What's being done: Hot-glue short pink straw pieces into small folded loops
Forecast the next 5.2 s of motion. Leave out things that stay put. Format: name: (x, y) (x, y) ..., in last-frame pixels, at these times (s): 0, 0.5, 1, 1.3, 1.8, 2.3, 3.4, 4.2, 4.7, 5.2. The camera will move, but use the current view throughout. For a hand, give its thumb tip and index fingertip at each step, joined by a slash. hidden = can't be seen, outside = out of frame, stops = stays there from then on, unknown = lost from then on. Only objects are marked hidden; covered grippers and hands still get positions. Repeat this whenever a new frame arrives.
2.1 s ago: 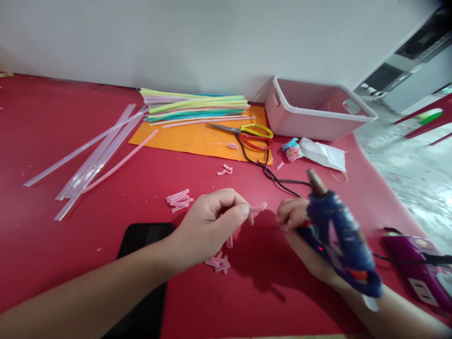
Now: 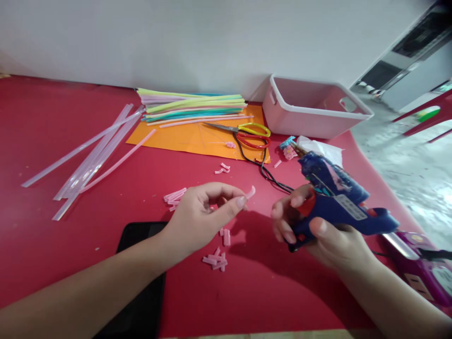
blue hot glue gun: (338, 198) (324, 216) (312, 232) (308, 232) (301, 231) (299, 231) (287, 234) (282, 236) (272, 206) (263, 203)
short pink straw piece: (250, 193) (244, 184) (245, 185) (245, 185) (244, 185) (242, 185) (238, 189) (237, 193) (242, 187) (272, 235)
left hand: (245, 201)/(245, 205) (239, 187)/(236, 192) (240, 189)/(237, 193) (242, 189)/(238, 194) (243, 189)/(237, 196) (244, 190)/(235, 197) (236, 190)/(227, 203) (236, 193)/(231, 206) (236, 193)/(236, 200) (243, 226)/(264, 234)

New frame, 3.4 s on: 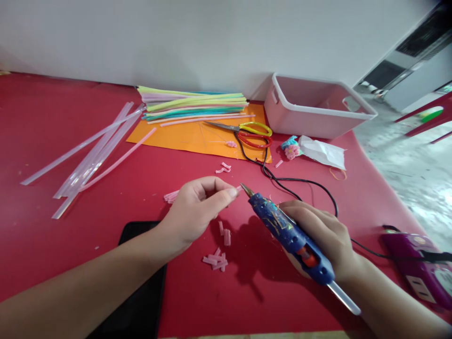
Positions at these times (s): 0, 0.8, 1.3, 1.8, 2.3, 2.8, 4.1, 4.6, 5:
blue hot glue gun: (288, 235) (283, 238) (274, 206) (266, 203) stops
short pink straw piece: (239, 189) (238, 193) (243, 187) (273, 236) (274, 247) (271, 241) (275, 257) (285, 244) (273, 239)
left hand: (237, 190)/(228, 203) (237, 193)/(232, 206) (237, 193)/(236, 200) (244, 226)/(265, 235) (247, 227)/(266, 240) (246, 220)/(267, 217) (267, 251)/(274, 261) (263, 237)/(274, 248) (265, 241)/(267, 247)
right hand: (284, 236)/(278, 221) (283, 244)/(275, 226) (286, 222)/(276, 203) (288, 238)/(279, 226) (282, 247)/(282, 248) (285, 245)/(283, 249) (278, 256)/(280, 260) (297, 240)/(293, 249) (279, 223)/(270, 232)

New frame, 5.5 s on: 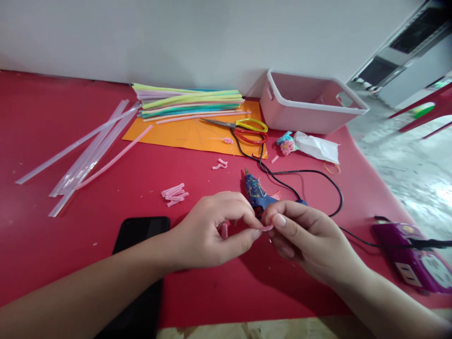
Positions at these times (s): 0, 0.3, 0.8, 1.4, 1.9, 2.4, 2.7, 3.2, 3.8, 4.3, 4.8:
short pink straw piece: (267, 228) (263, 225) (267, 232) (267, 235) (265, 235) (215, 167) stops
short pink straw piece: hidden hidden hidden hidden hidden (205, 205) (205, 205) (205, 205) (212, 201) (260, 226) (259, 227)
left hand: (258, 229)/(257, 237) (255, 227)/(256, 234) (258, 236)/(261, 236) (260, 232)/(259, 239) (256, 226)/(258, 239) (212, 171)/(211, 175) (209, 162)/(209, 167) (206, 157)/(200, 167) (209, 197)/(209, 205) (257, 223)/(253, 218) (252, 230)/(254, 237)
right hand: (271, 215)/(268, 229) (263, 226)/(266, 228) (272, 223)/(271, 231) (271, 224)/(274, 236) (272, 222)/(268, 234) (299, 208)/(290, 219) (299, 208)/(291, 221) (296, 206)/(289, 216) (286, 208)/(281, 217) (268, 224)/(267, 230) (267, 223)/(265, 224)

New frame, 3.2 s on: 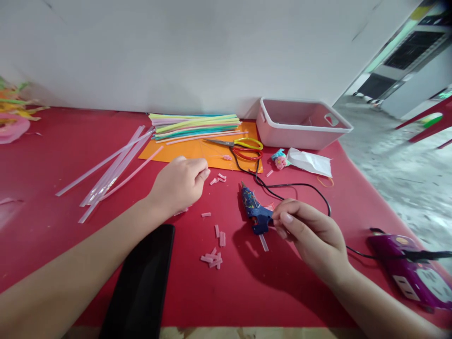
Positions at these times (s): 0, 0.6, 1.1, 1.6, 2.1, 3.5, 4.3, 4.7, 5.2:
short pink straw piece: (206, 215) (212, 211) (252, 233) (252, 234) (250, 232) (251, 229) (258, 229) stops
left hand: (207, 173)/(202, 181) (209, 208)/(210, 214) (249, 230)/(246, 226) (245, 237)/(247, 243) (246, 237)/(245, 246) (246, 238)/(243, 246) (260, 235)/(253, 239) (261, 237)/(251, 240) (262, 235)/(256, 244)
right hand: (281, 215)/(277, 224) (274, 217)/(270, 225) (258, 231)/(257, 236) (257, 230)/(256, 230) (259, 232)/(254, 233) (258, 229)/(252, 230) (263, 229)/(259, 228) (262, 231)/(260, 231) (266, 232)/(263, 230)

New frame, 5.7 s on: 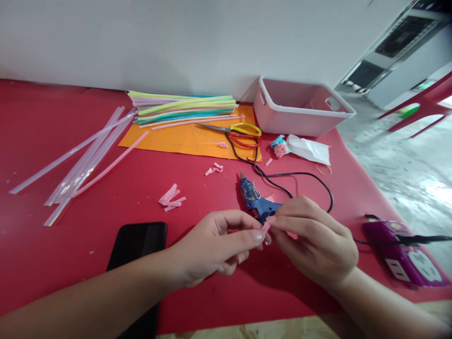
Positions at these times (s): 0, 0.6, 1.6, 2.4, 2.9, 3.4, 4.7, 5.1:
blue hot glue gun: (256, 201) (256, 204) (294, 226) (295, 228) (298, 224) (325, 205) hidden (324, 209)
short pink straw piece: (266, 228) (233, 189) (234, 191) (234, 192) (234, 192) (256, 212) (254, 219) (251, 213)
left hand: (272, 235)/(259, 242) (233, 194)/(232, 202) (235, 196)/(231, 205) (234, 196)/(230, 210) (231, 198)/(229, 208) (254, 218)/(246, 224) (249, 226)/(247, 235) (242, 218)/(237, 234)
right hand: (272, 227)/(271, 229) (281, 211)/(266, 191) (276, 227)/(277, 219) (278, 225)/(278, 219) (276, 227)/(277, 215) (265, 217)/(280, 208) unknown

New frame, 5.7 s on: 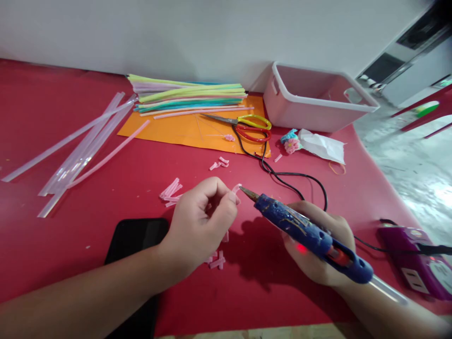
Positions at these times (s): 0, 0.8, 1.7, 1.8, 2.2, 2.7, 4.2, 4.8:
blue hot glue gun: (307, 233) (303, 236) (306, 236) (307, 236) (308, 238) (312, 238) (303, 241) (313, 242)
short pink straw piece: (237, 188) (234, 187) (241, 188) (241, 187) stops
left hand: (232, 197)/(226, 212) (231, 195)/(224, 211) (233, 192)/(237, 207) (235, 192)/(240, 205) (237, 192)/(241, 206) (235, 194)/(239, 209) (238, 197)/(234, 217) (237, 196)/(233, 214)
right hand: (281, 233)/(283, 227) (281, 234)/(282, 228) (282, 233)/(284, 225) (281, 232)/(284, 224) (282, 237)/(286, 227) (283, 234)/(286, 223) (284, 231)/(285, 226) (290, 231)/(292, 226)

